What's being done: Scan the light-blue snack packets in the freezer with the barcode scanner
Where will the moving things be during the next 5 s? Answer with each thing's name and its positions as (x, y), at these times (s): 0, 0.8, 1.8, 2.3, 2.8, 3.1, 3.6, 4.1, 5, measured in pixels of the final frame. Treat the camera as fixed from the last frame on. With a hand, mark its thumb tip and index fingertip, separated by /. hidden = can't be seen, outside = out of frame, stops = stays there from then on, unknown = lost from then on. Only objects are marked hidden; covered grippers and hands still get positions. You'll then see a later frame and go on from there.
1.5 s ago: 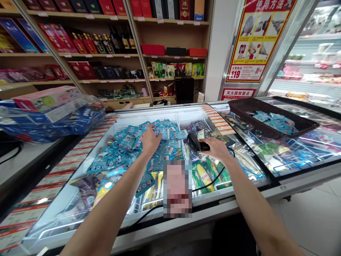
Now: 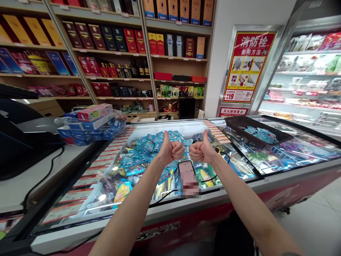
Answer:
black barcode scanner: (199, 145) (199, 145) (199, 145) (197, 144) (175, 131) (168, 134) (174, 136) (179, 135) (179, 137)
left hand: (168, 132)/(173, 151) (168, 177)/(168, 162) (166, 151)/(166, 148) (177, 147)/(177, 147) (181, 137)/(180, 138) (169, 144)/(167, 143) (173, 144)/(171, 142) (180, 142)/(177, 139) (176, 145)/(176, 143)
right hand: (205, 132)/(200, 151) (185, 156)/(184, 152) (181, 138)/(179, 135) (208, 153)/(204, 146) (170, 149)/(169, 143) (192, 142)/(192, 141) (192, 143)/(196, 142) (197, 139)/(197, 140) (196, 140)/(196, 140)

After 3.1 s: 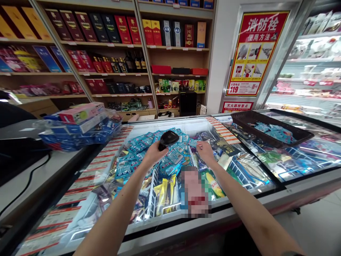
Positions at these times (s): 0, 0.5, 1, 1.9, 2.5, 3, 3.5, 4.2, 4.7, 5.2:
black barcode scanner: (168, 139) (176, 140) (182, 138) (182, 141) (183, 142) (184, 142) (175, 140) (168, 142) (164, 143) (166, 144)
light-blue snack packet: (192, 143) (192, 141) (197, 137) (195, 138) (195, 138) (196, 138) (218, 137) (215, 138) stops
light-blue snack packet: hidden hidden hidden hidden hidden hidden hidden hidden (181, 155) (185, 147)
left hand: (170, 150)/(167, 148) (175, 148)/(172, 146) (183, 146)/(179, 143) (179, 150)/(178, 147) (179, 150)/(178, 148) (180, 150)/(179, 147) (172, 149)/(170, 144) (166, 150)/(163, 145) (164, 151)/(160, 146) (164, 153)/(162, 147)
right hand: (197, 145)/(197, 144) (197, 145)/(201, 144) (202, 141)/(203, 141) (202, 142)/(202, 141) (202, 142)/(202, 142) (203, 142)/(203, 141) (223, 140)/(224, 139) (198, 145)/(197, 141) (177, 163)/(182, 154) (190, 149)/(190, 142)

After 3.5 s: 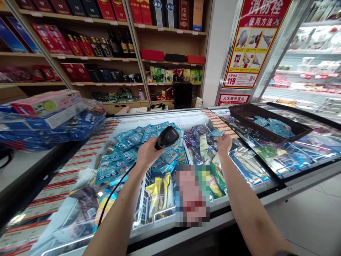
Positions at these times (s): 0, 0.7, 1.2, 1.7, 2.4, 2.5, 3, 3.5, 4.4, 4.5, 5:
black barcode scanner: (167, 137) (159, 139) (156, 141) (158, 142) (171, 147) (172, 147) (172, 147) (173, 147) (172, 146) (173, 147) (175, 148)
light-blue snack packet: hidden hidden (177, 154) (180, 144) (188, 138) (188, 138) (189, 138) (189, 138) (197, 134) (201, 133) (211, 133)
left hand: (164, 147)/(162, 142) (157, 149)/(153, 143) (155, 150)/(150, 144) (155, 152)/(152, 145) (165, 156)/(165, 149) (165, 157)/(166, 149) (165, 157)/(165, 150) (166, 157)/(167, 149) (166, 155)/(166, 149) (166, 156)/(166, 149) (166, 156)/(169, 148)
right hand: (222, 136)/(223, 134) (194, 141)/(194, 137) (170, 163)/(176, 152) (185, 146)/(185, 139) (194, 139)/(195, 136) (194, 139)/(195, 136) (195, 139)/(194, 137) (195, 140)/(195, 137) (204, 137)/(204, 134) (208, 136)/(210, 133) (215, 138)/(219, 133)

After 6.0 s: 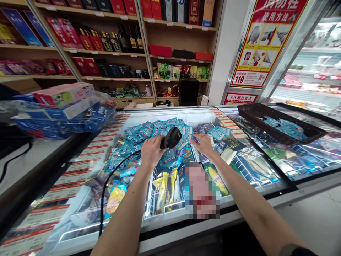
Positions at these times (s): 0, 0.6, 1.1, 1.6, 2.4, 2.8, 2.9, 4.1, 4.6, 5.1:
black barcode scanner: (172, 138) (171, 139) (182, 143) (187, 140) (191, 141) (191, 141) (191, 141) (185, 140) (176, 136) (172, 136)
light-blue snack packet: (186, 139) (187, 140) (199, 137) (201, 136) (201, 135) (201, 135) (201, 135) (220, 132) stops
left hand: (166, 146)/(165, 138) (165, 147)/(164, 139) (175, 150)/(176, 141) (179, 148)/(181, 140) (183, 148)/(185, 140) (183, 148)/(185, 140) (183, 148)/(185, 140) (177, 147)/(178, 139) (171, 143)/(169, 137) (167, 144)/(165, 137)
right hand: (191, 141)/(193, 135) (189, 140)/(193, 135) (205, 138)/(207, 134) (206, 137)/(207, 134) (206, 136)/(207, 134) (206, 137)/(208, 134) (206, 137)/(207, 134) (223, 139)/(224, 136) (212, 137)/(210, 135) (191, 137)/(193, 132)

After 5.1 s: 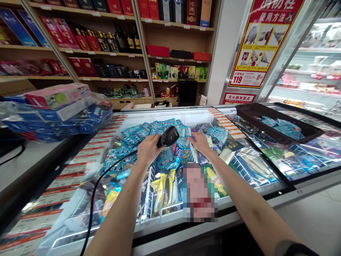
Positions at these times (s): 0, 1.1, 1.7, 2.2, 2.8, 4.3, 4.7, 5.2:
black barcode scanner: (169, 137) (167, 138) (169, 138) (177, 140) (184, 143) (179, 139) (177, 138) (172, 137)
light-blue snack packet: (184, 132) (181, 132) (184, 130) (200, 134) (200, 133) (209, 135) (215, 135) (215, 135)
left hand: (164, 146)/(162, 138) (160, 146)/(160, 140) (165, 146)/(162, 139) (170, 148)/(170, 140) (176, 151)/(178, 143) (172, 147)/(173, 140) (170, 145)/(170, 138) (167, 145)/(165, 138)
right hand: (189, 137)/(191, 133) (180, 139)/(184, 129) (186, 135)/(189, 126) (203, 137)/(203, 137) (204, 137)/(203, 136) (211, 138)/(210, 135) (214, 139)/(210, 137) (192, 142)/(195, 138)

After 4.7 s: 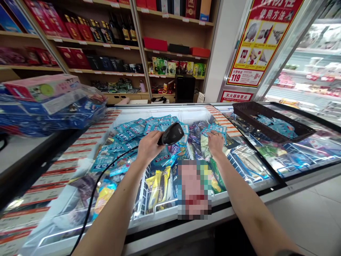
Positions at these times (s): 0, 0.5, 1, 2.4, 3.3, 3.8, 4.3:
black barcode scanner: (172, 134) (166, 133) (169, 135) (178, 139) (176, 138) stops
light-blue snack packet: hidden (181, 138) (183, 139) (190, 133) (195, 130) (208, 132) (207, 132)
right hand: (210, 136)/(206, 135) (188, 139)/(191, 135) (185, 144)/(191, 135) (193, 137)/(195, 136) (198, 136)/(202, 128) (211, 134)/(217, 127) (211, 135)/(211, 133)

